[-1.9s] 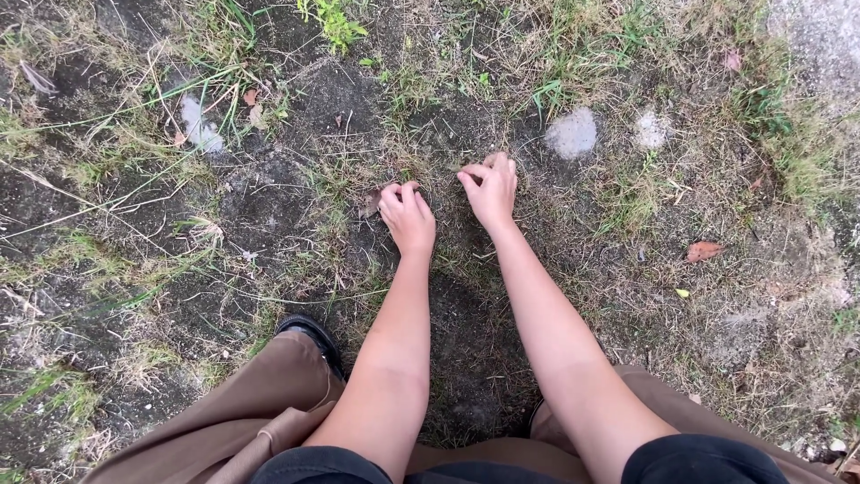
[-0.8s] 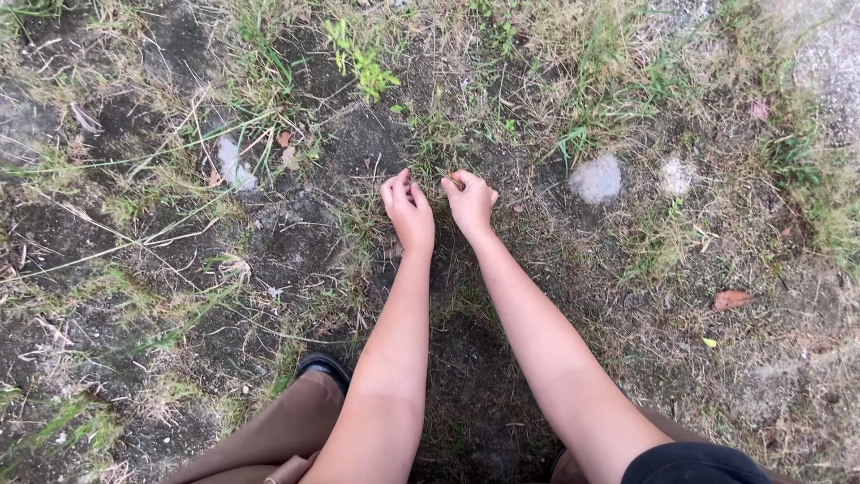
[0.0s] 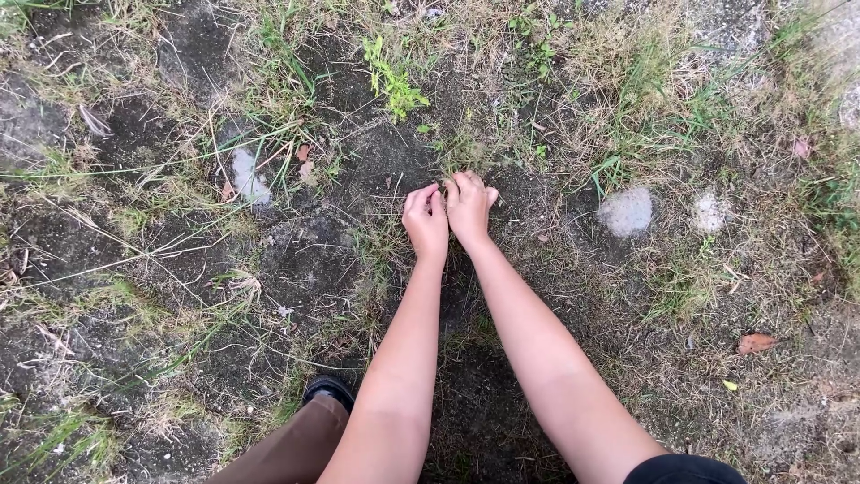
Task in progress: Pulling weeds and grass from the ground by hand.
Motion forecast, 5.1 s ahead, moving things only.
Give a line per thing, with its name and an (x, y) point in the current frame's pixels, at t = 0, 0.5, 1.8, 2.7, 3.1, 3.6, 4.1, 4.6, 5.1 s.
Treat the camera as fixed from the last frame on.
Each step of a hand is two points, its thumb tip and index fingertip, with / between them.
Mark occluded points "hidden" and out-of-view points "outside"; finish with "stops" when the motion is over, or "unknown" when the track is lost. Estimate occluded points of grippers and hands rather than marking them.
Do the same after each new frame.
wispy tuft of green and dry grass: (447, 177) (483, 171) (476, 179) (484, 160) (458, 179) (457, 191) (509, 160) (486, 181) (467, 166)
left hand: (436, 192)/(435, 185) (436, 188)/(434, 181) (428, 190)/(426, 169) (436, 206)/(426, 192) (443, 205)/(441, 196) (442, 218)/(429, 195) (429, 208)/(424, 188) (440, 192)/(439, 167) (440, 192)/(439, 166)
right hand: (448, 180)/(451, 179) (492, 179)/(487, 187) (476, 195)/(471, 198) (477, 172)/(472, 184) (446, 193)/(456, 200) (448, 208)/(454, 214) (497, 173)/(493, 180) (473, 195)/(479, 188) (454, 175)/(460, 174)

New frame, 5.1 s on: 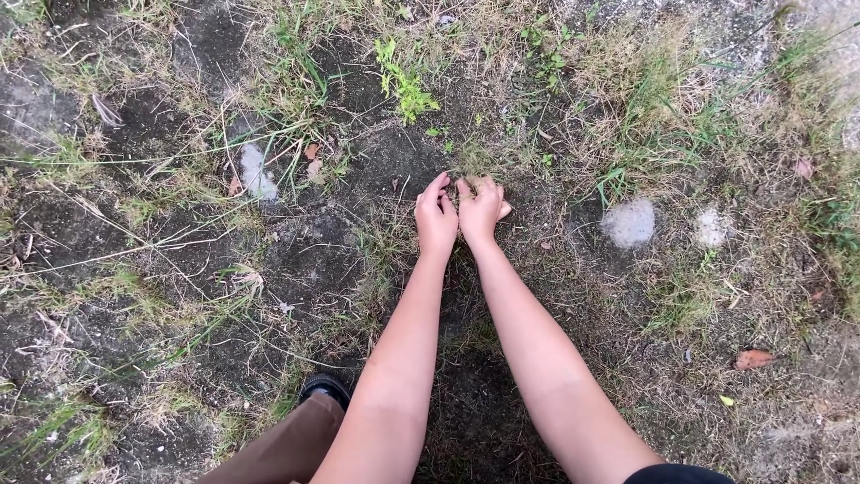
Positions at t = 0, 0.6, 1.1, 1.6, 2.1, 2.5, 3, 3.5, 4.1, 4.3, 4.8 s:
wispy tuft of green and dry grass: (472, 173) (503, 160) (475, 151) (472, 156) (476, 181) (486, 191) (475, 215) (515, 219) (535, 228) (551, 230) (581, 226)
left hand: (443, 199)/(443, 173) (444, 184)/(442, 162) (449, 175)/(449, 143) (445, 182)/(446, 155) (454, 183)/(457, 169) (487, 201)/(478, 194) (467, 215)/(474, 207) (507, 219)/(509, 217) (499, 212)/(500, 216) (511, 216)/(521, 225) (553, 224)/(557, 227)
right hand: (458, 182)/(464, 180) (483, 166)/(493, 170) (465, 160)/(476, 156) (470, 179)/(472, 166) (468, 198)/(471, 190) (470, 216)/(465, 213) (488, 236)/(484, 225) (473, 243)/(467, 241) (518, 235)/(513, 232) (525, 233)/(511, 229) (554, 236)/(540, 233)

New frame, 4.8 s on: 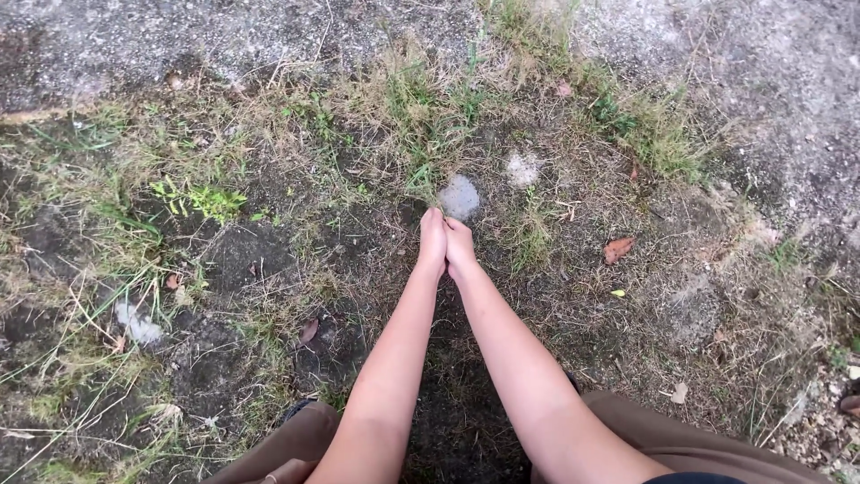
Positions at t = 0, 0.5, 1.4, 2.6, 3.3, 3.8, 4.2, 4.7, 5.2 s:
wispy tuft of green and dry grass: (435, 200) (451, 203) (513, 211) (516, 223) stops
left hand: (435, 208)/(445, 208) (448, 204)/(453, 202) (497, 232)/(499, 221) (414, 216)/(413, 201) (405, 200)/(403, 183) (404, 203)/(402, 181) (402, 199)/(401, 185) (405, 201)/(398, 182) (417, 213)/(397, 184)
right hand: (440, 217)/(430, 221) (453, 217)/(452, 203) (511, 235)/(514, 226) (435, 219)/(441, 201) (413, 191)/(422, 172) (419, 189)/(424, 179) (418, 183)/(423, 160) (413, 176)/(429, 175) (401, 190)/(409, 200)

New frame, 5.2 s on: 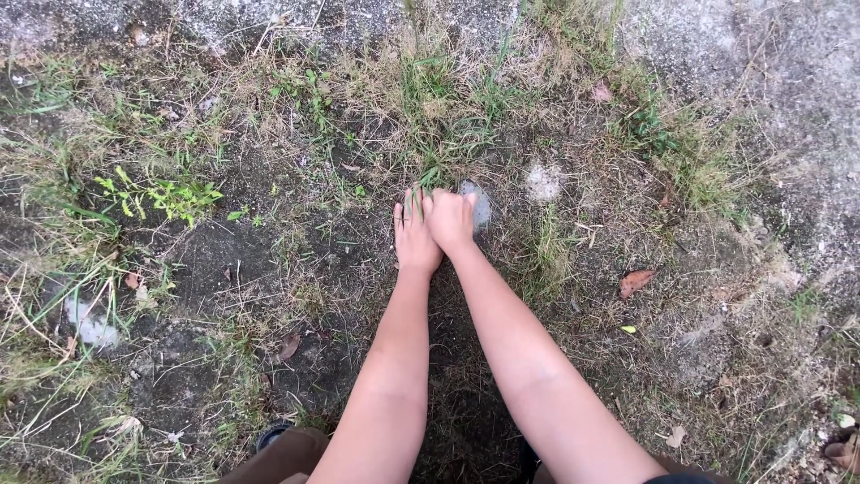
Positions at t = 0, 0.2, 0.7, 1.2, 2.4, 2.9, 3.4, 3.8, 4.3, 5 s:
small wad of grass blades and roots: (438, 195) (451, 203) (477, 205) (465, 181) (452, 194) (451, 213) (477, 225) (471, 226) (463, 249) (425, 250)
left hand: (440, 222)/(421, 187) (437, 227)/(421, 193) (457, 240)/(454, 205) (451, 218)/(435, 181) (455, 224)/(432, 184) (447, 234)/(436, 194) (444, 250)/(422, 207) (448, 265)/(405, 234) (458, 281)/(414, 242) (447, 285)/(405, 243)
right hand: (427, 197)/(434, 207) (438, 207)/(440, 215) (472, 206)/(476, 202) (463, 185)/(463, 162) (450, 192)/(459, 199) (447, 218)/(453, 223) (469, 230)/(478, 232) (464, 229)/(473, 232) (439, 258)/(465, 251) (424, 260)/(426, 255)

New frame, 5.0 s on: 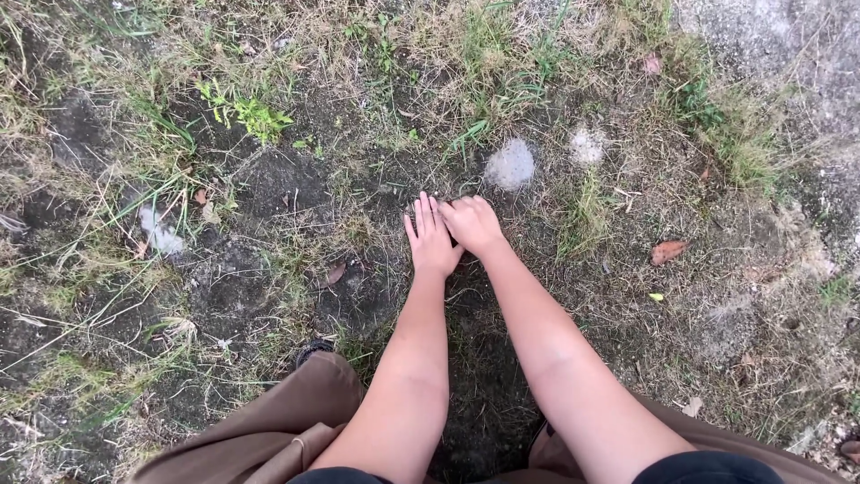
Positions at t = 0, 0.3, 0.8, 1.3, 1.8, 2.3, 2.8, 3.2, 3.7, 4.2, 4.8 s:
small wad of grass blades and roots: (447, 206) (450, 199) (462, 205) (464, 200) (459, 179) (484, 153) (473, 161) (483, 167) (486, 182) (456, 171) (474, 153)
left hand: (465, 244)/(429, 197) (466, 243)/(427, 196) (464, 241)/(428, 191) (466, 239)/(431, 190) (474, 239)/(440, 187) (479, 218)/(455, 165) (483, 210)/(458, 162) (482, 211)/(460, 162) (467, 204)/(453, 161) (458, 203)/(441, 166) (458, 204)/(440, 166)
right hand: (445, 215)/(447, 212) (453, 203)/(448, 176) (460, 210)/(465, 209) (455, 197)/(465, 198) (452, 185)/(461, 174) (481, 162)/(486, 157) (471, 152)/(485, 158) (475, 160)/(484, 167) (478, 181)/(487, 185) (452, 173)/(436, 135) (474, 152)/(477, 144)

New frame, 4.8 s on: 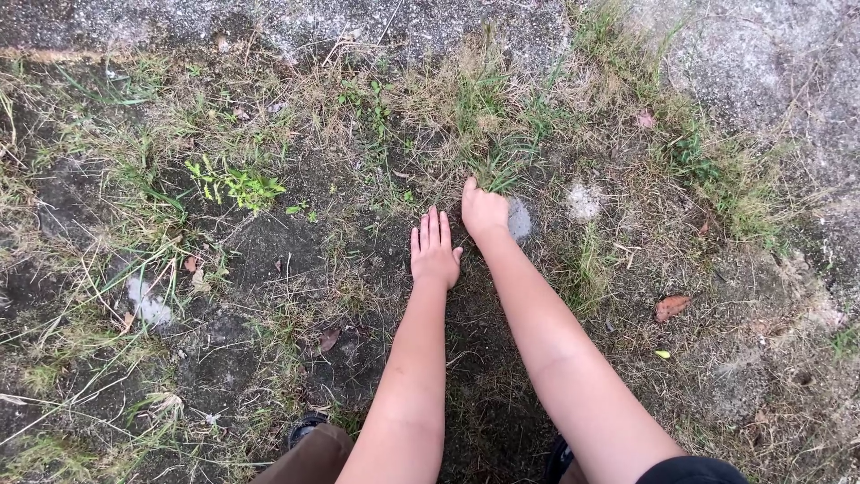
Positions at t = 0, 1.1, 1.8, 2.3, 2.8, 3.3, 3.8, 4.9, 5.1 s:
wispy tuft of green and dry grass: (587, 266) (587, 266) (587, 266) (587, 266) (587, 266) (587, 266) (587, 266) (601, 233) (591, 234)
small wad of grass blades and roots: (473, 196) (471, 196) (487, 218) (505, 227) (494, 224) (499, 212) (505, 217) (540, 248) (543, 253)
left hand: (460, 247)/(440, 210) (460, 245)/(441, 210) (460, 235)/(445, 202) (468, 195)/(495, 219) (474, 208)/(485, 201) (494, 209)/(505, 206) (493, 199)/(501, 214) (548, 247)/(542, 236) (552, 255)/(550, 251)
right hand: (473, 196)/(476, 188) (465, 194)/(471, 201) (473, 219)/(480, 228) (537, 192)/(511, 227) (525, 202)/(493, 209) (509, 204)/(505, 201) (512, 215)/(496, 212) (605, 247)/(604, 235) (583, 251)/(593, 236)

